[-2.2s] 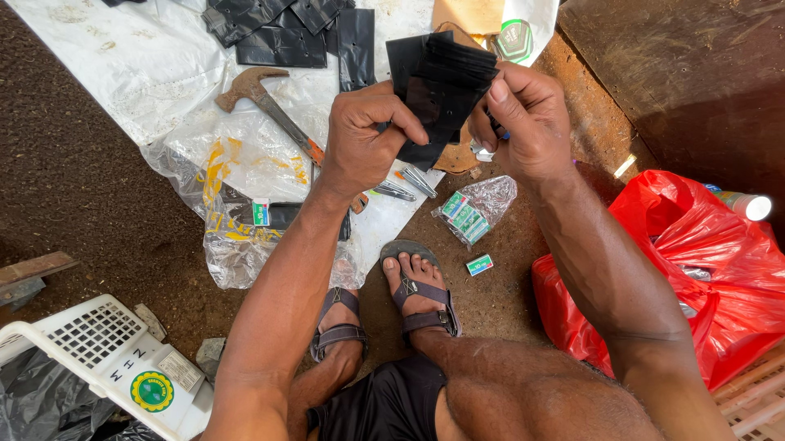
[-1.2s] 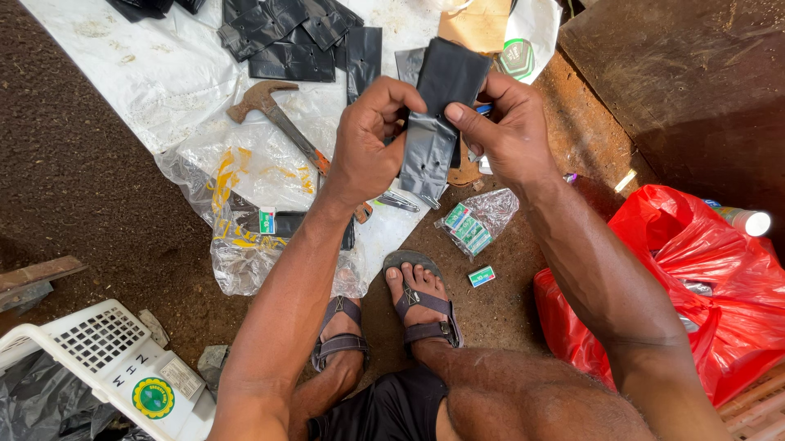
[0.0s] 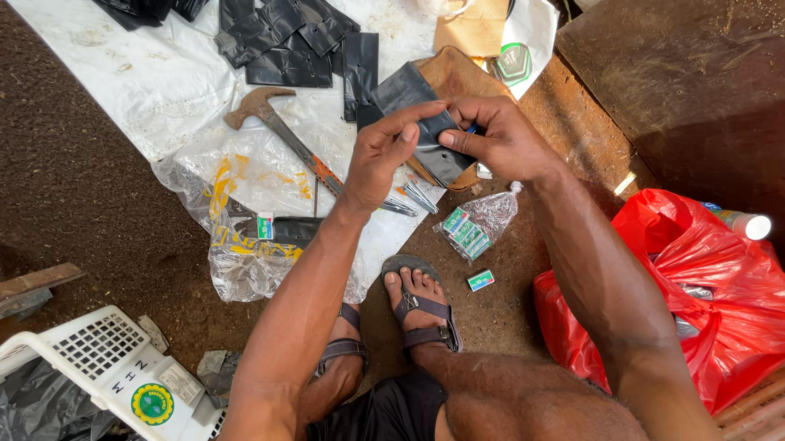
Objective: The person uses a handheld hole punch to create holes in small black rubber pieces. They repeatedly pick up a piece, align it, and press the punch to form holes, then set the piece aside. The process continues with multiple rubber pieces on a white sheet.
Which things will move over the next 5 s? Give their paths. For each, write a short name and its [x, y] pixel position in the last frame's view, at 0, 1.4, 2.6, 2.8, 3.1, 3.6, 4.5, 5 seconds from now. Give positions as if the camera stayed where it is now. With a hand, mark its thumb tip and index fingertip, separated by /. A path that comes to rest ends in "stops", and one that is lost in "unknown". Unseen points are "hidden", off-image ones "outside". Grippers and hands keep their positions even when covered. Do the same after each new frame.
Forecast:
stack of small black plastic pieces: [423, 123] [410, 114] [416, 84] [403, 49] [394, 18] [441, 51] [459, 96] [460, 100]
blue and metal handheld punch: [471, 129] [480, 126] [482, 163] [498, 148] [472, 175] [563, 108] [560, 95] [552, 90]
left hand: [416, 129]/[436, 108] [392, 112]/[412, 86] [431, 110]/[435, 51] [415, 89]/[420, 19] [411, 70]/outside [453, 96]/[464, 12] [450, 93]/[478, 67] [453, 105]/[485, 79]
right hand: [440, 139]/[443, 141] [445, 125]/[458, 127] [460, 110]/[464, 123] [534, 77]/[488, 107] [465, 180]/[457, 168] [498, 122]/[497, 94] [501, 123]/[498, 84] [490, 116]/[492, 107]

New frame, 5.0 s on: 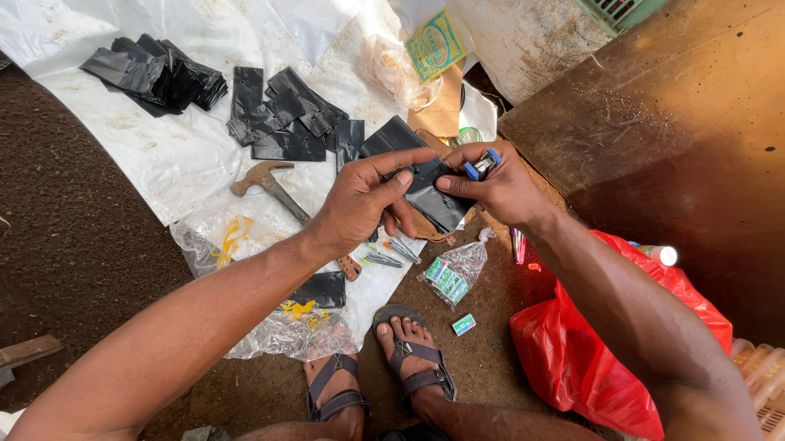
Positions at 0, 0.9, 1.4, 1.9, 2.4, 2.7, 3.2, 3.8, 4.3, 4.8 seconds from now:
stack of small black plastic pieces: [415, 174] [382, 168] [358, 174] [350, 172] [346, 170] [344, 173] [334, 163] [314, 150] [331, 162] [338, 166]
blue and metal handheld punch: [482, 165] [460, 178] [431, 176] [424, 175] [429, 166] [425, 174] [426, 176] [391, 215] [392, 224] [392, 225]
left hand: [410, 177]/[432, 158] [379, 166]/[396, 146] [352, 169]/[367, 147] [351, 181]/[357, 151] [351, 182]/[347, 142] [344, 174]/[356, 151] [345, 179]/[340, 134] [336, 178]/[330, 128] [348, 188]/[351, 143] [354, 191]/[359, 147]
right hand: [439, 185]/[439, 179] [419, 186]/[428, 186] [390, 189]/[404, 184] [384, 178]/[398, 183] [393, 174]/[395, 175] [391, 185]/[394, 189] [387, 197]/[391, 178] [402, 210]/[373, 204] [397, 216]/[377, 208] [394, 217]/[376, 206]

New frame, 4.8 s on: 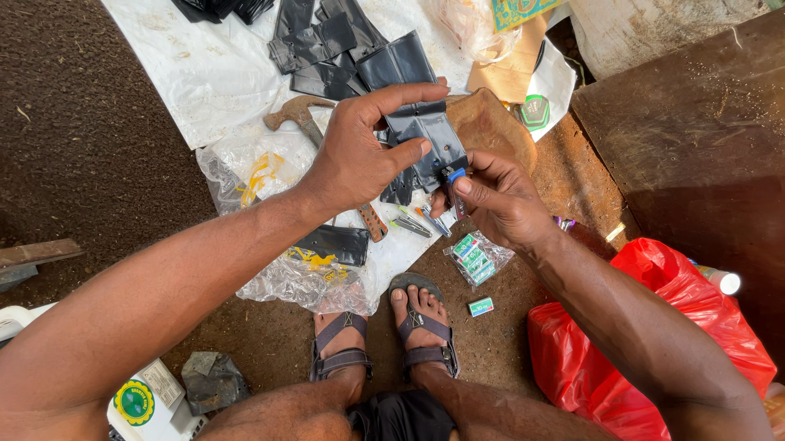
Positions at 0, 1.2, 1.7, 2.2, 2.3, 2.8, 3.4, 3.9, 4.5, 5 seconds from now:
stack of small black plastic pieces: [413, 110] [410, 112] [414, 113] [416, 104] [415, 105] [414, 110] [431, 111] [425, 113] [420, 109] [410, 91]
blue and metal handheld punch: [455, 190] [467, 177] [468, 177] [454, 191] [452, 189] [465, 179] [499, 146] [501, 147] [505, 145] [457, 183]
left hand: [424, 144]/[444, 92] [423, 145]/[438, 89] [426, 147]/[441, 93] [430, 139]/[444, 88] [431, 139]/[445, 88] [426, 142]/[438, 89] [414, 109]/[435, 115] [409, 104]/[420, 127] [411, 107]/[429, 108] [395, 82]/[412, 72]
right hand: [460, 183]/[441, 166] [474, 169]/[455, 156] [473, 168]/[458, 161] [460, 184]/[440, 172] [459, 183]/[439, 171] [462, 191]/[444, 161] [444, 160]/[465, 145] [458, 142]/[467, 146] [468, 138]/[468, 146] [474, 161]/[443, 160]

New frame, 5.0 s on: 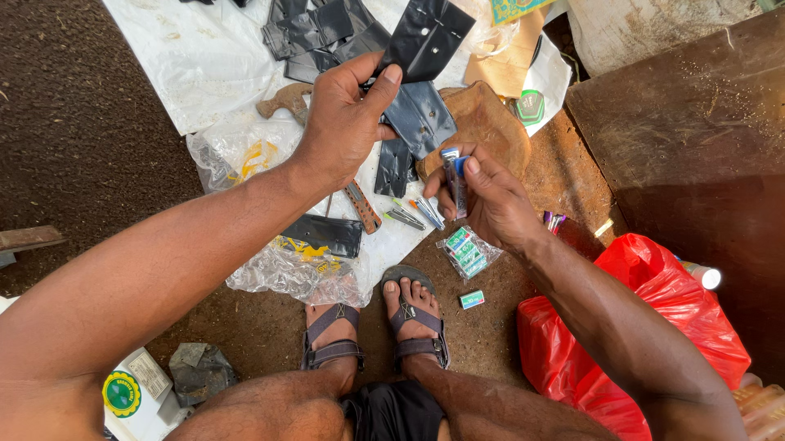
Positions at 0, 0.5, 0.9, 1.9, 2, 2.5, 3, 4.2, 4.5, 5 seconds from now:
stack of small black plastic pieces: [411, 83] [421, 98] [416, 92] [421, 104] stops
blue and metal handheld punch: [455, 179] [451, 177] [459, 172] [448, 173] [449, 173] [465, 166] [463, 163] [443, 177] [493, 158] [496, 143]
left hand: [397, 74]/[414, 65] [409, 88]/[427, 79] [404, 83]/[420, 74] [414, 94]/[431, 89] [415, 94]/[432, 90] [411, 96]/[427, 89] [413, 102]/[429, 96] [420, 99]/[437, 91] [410, 133]/[432, 92] [408, 94]/[429, 113]
right hand: [474, 157]/[442, 155] [464, 159]/[440, 158] [476, 149]/[452, 155] [457, 154]/[441, 158] [458, 156]/[444, 159] [477, 145]/[456, 146] [466, 141]/[457, 149] [446, 163]/[439, 164] [462, 166]/[453, 157] [444, 146]/[460, 151]

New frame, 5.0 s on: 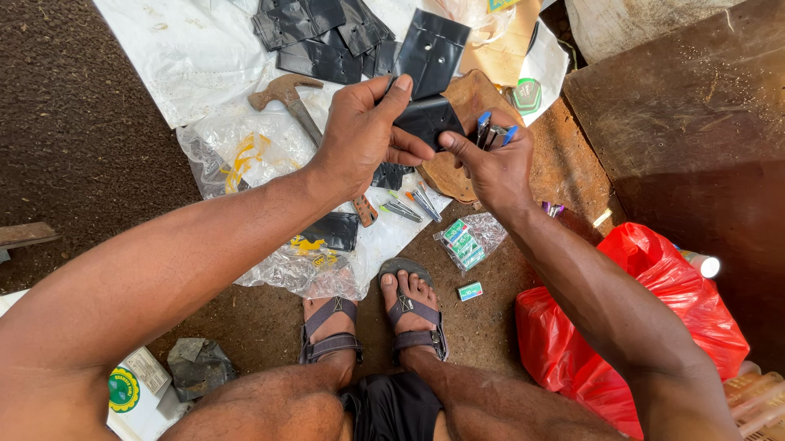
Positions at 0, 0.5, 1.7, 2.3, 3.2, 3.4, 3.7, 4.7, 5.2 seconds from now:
blue and metal handheld punch: [494, 132] [502, 132] [449, 166] [452, 165] [452, 161] [450, 162] [466, 158] [452, 167] [440, 166]
left hand: [404, 81]/[426, 101] [405, 88]/[419, 106] [401, 68]/[420, 75] [396, 70]/[416, 79] [408, 81]/[428, 85] stops
right hand: [441, 136]/[458, 141] [455, 119]/[463, 133] [457, 161]/[444, 144] [462, 155]/[447, 140] [455, 152]/[443, 144] [456, 150]/[446, 146] [470, 143]/[455, 135] [456, 156]/[440, 150] [439, 158]/[433, 153]

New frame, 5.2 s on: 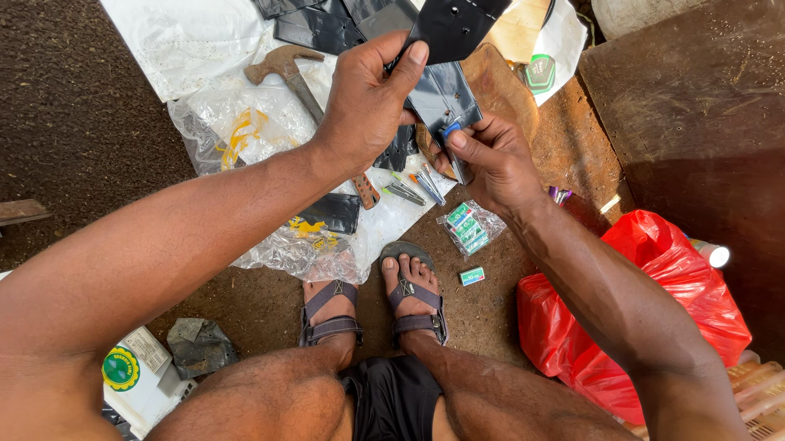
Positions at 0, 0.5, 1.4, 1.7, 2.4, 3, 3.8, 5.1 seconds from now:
stack of small black plastic pieces: [437, 65] [439, 47] [440, 70] stops
blue and metal handheld punch: [451, 147] [520, 115] [520, 114] [523, 111] [464, 146] [464, 139] [475, 137] [469, 145]
left hand: [423, 54]/[444, 54] [414, 108]/[446, 62] [422, 62]/[438, 79] [422, 54]/[438, 74] [416, 50]/[437, 55] [421, 55]/[440, 64] [421, 54]/[441, 63] [425, 50]/[444, 59]
right hand: [452, 138]/[445, 133] [483, 119]/[472, 73] [477, 93]/[486, 102] [469, 111]/[475, 109] [481, 124]/[449, 125] [477, 118]/[456, 126] [490, 112]/[469, 122] [484, 124]/[462, 135]

